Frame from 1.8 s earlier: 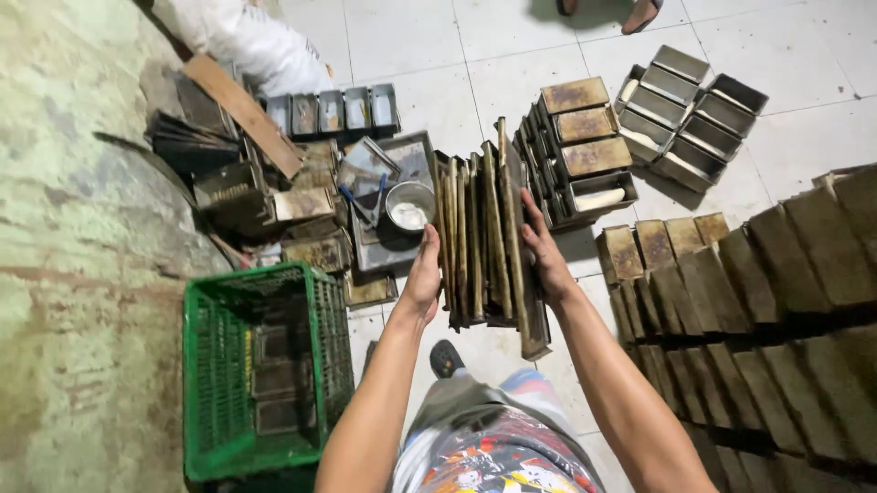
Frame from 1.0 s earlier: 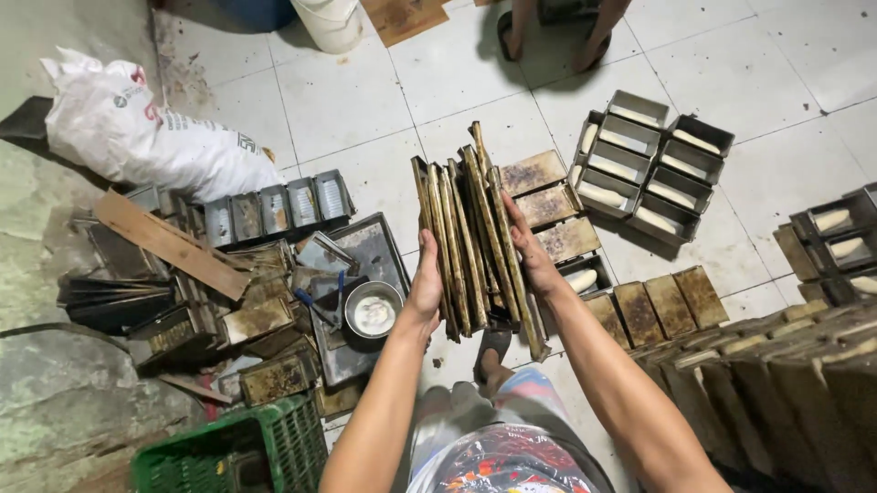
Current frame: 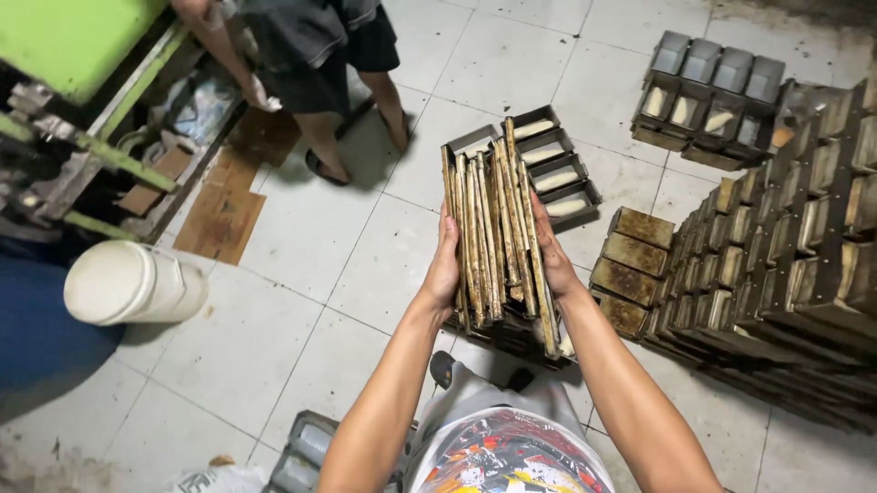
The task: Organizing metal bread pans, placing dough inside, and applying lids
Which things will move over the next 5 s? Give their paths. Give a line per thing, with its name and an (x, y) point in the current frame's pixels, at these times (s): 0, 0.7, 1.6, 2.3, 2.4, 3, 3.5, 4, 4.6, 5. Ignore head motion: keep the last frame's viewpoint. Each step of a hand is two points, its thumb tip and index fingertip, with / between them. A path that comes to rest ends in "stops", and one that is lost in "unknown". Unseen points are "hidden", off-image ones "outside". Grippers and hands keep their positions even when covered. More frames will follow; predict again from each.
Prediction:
stack of metal pan lids: (496, 237) (542, 265) outside outside outside (513, 491) (518, 454) (519, 442) (522, 448) (538, 450)
stained metal pan lid: hidden hidden hidden hidden hidden outside (511, 457) (513, 441) (514, 443) (532, 440)
left hand: (452, 211)/(450, 195) (520, 214)/(529, 199) (624, 492)/(634, 460) outside outside (540, 468)/(539, 460) (537, 441)/(536, 436) (533, 428)/(527, 420) (513, 432)/(521, 426) (518, 426)/(533, 423)
right hand: (536, 227)/(526, 191) (588, 279)/(600, 249) outside outside outside outside (529, 460)/(543, 470) (529, 448)/(541, 460) (529, 453)/(539, 474) (517, 455)/(513, 461)

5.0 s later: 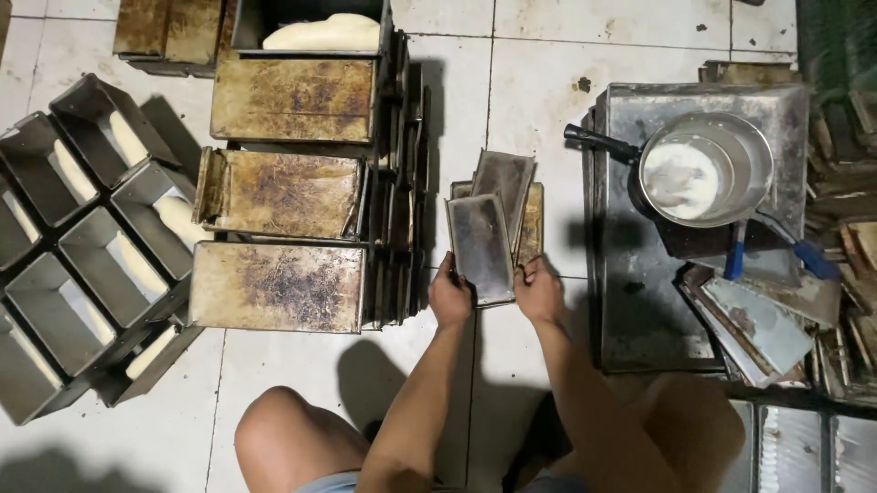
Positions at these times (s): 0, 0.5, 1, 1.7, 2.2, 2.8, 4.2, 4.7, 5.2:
stack of metal pan lids: (496, 236) (487, 255) (476, 344) stops
stained metal pan lid: (481, 249) (473, 250) (379, 144) (91, 95) (70, 96) (136, 82) (148, 87) (195, 90) (166, 79)
left hand: (462, 282)/(450, 254) (461, 284)/(444, 262) (248, 152)/(365, 122) (51, 147)/(103, 52) (120, 183)/(69, 2) (121, 149)/(154, 23) (111, 153)/(172, 39) (149, 148)/(230, 36) (133, 149)/(206, 25)
right hand: (515, 273)/(527, 276) (513, 262)/(516, 268) (489, 205)/(483, 219) (255, 239)/(271, 177) (327, 176)/(331, 43) (340, 165)/(354, 60) (350, 174)/(351, 62) (343, 177)/(342, 59) (347, 175)/(344, 54)

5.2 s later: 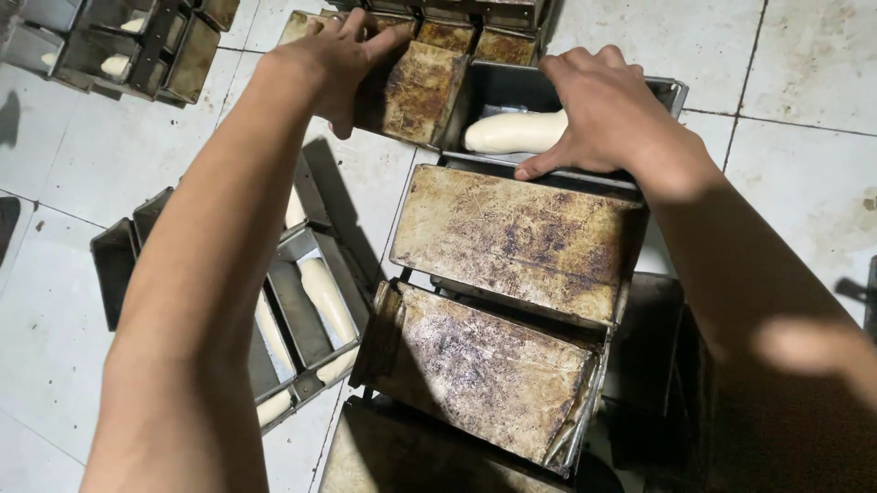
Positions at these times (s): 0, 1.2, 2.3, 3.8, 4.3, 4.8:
stained metal pan lid: (374, 79) (388, 79) (369, 71) (538, 74) (536, 28) (536, 28)
left hand: (337, 141)/(416, 29) (338, 136)/(418, 27) (356, 140)/(435, 32) outside/(463, 17) (418, 77)/(417, 74) (413, 96)/(412, 97)
right hand: (529, 184)/(544, 61) (528, 187)/(542, 59) (527, 187)/(552, 67) (671, 3)/outside (638, 65)/(640, 40) (568, 111)/(618, 98)

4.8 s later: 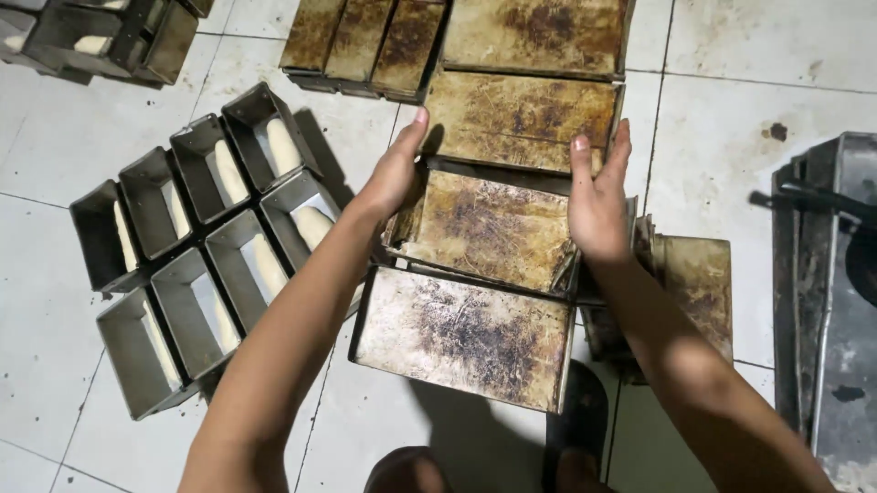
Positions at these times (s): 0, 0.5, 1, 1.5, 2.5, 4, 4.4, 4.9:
strap of four loaf pans with dough: (226, 288) (226, 288) (264, 288) (278, 283) (248, 255) (457, 100) (441, 107) (471, 174)
left hand: (423, 112)/(416, 113) (315, 235)/(283, 191) (116, 368)/(76, 352) (101, 393)/(68, 388) outside (264, 119)/(239, 126) (275, 25)/(263, 30) (391, 77)/(393, 42)
right hand: (578, 132)/(619, 121) (367, 255)/(373, 192) (275, 308)/(267, 269) (332, 263)/(349, 244) (360, 182)/(381, 171) (672, 81)/(694, 21) (654, 198)/(675, 181) (503, 416)/(509, 415)

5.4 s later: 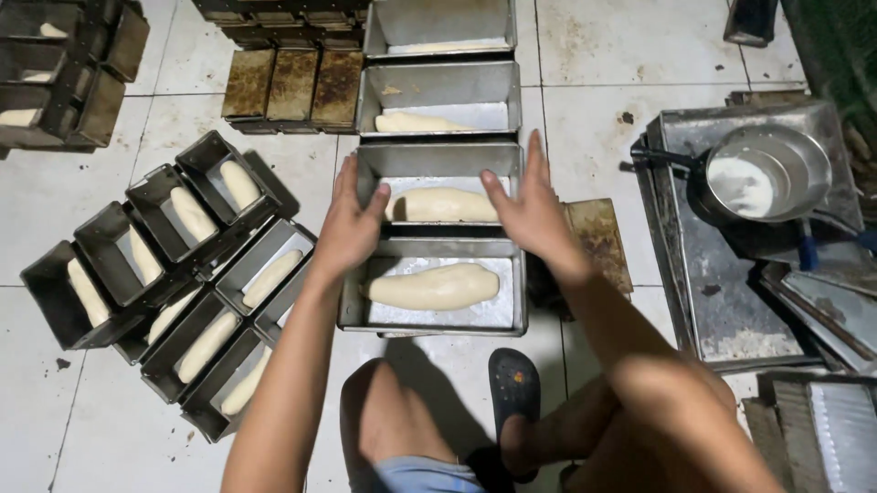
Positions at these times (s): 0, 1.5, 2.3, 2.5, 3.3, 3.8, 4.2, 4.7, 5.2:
strap of four loaf pans with dough: (438, 157) (456, 134) (467, 133) (457, 135) (480, 209) stops
stained metal pan lid: (596, 244) (605, 220) (637, 215) (667, 204) (362, 309) (317, 320) (322, 310) (342, 306) (371, 316)
left hand: (383, 185)/(352, 152) (402, 189)/(398, 153) (415, 181)/(406, 147) (405, 187)/(396, 152) (357, 373)/(375, 239) (311, 384)/(348, 267) (315, 372)/(361, 260) (326, 369)/(385, 263) (385, 377)/(386, 262)
right hand: (483, 182)/(531, 137) (611, 261)/(636, 256) (653, 234)/(656, 244) (690, 211)/(693, 213) (457, 295)/(461, 224) (482, 358)/(470, 268) (482, 367)/(471, 274) (481, 374)/(466, 279) (468, 376)/(460, 274)

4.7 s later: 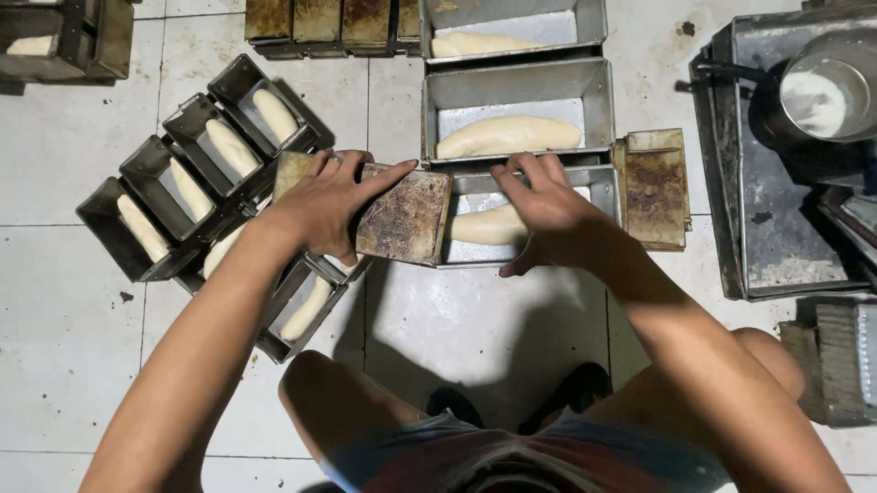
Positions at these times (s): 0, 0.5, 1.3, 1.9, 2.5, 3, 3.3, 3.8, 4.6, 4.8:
stained metal pan lid: (363, 210) (393, 219) (493, 207) (511, 211) stops
stained metal pan lid: (655, 196) (655, 196) (655, 196) (669, 167) (681, 153) (680, 49) (393, 126) (337, 131) (359, 107) (359, 104)
left hand: (349, 272)/(407, 162) (409, 278)/(408, 158) (460, 182)/(392, 127) (540, 214)/(549, 152) (539, 210)/(546, 153) (488, 138)/(454, 98) (399, 87)/(389, 98) (349, 199)/(381, 79) (347, 163)/(418, 71) (348, 163)/(424, 76)
right hand: (509, 281)/(494, 182) (495, 281)/(488, 174) (562, 149)/(588, 114) (671, 212)/(700, 223) (703, 196)/(708, 204) (723, 126)/(737, 132) (447, 227)/(453, 205) (502, 188)/(530, 92) (497, 180)/(519, 82) (497, 178)/(520, 81)

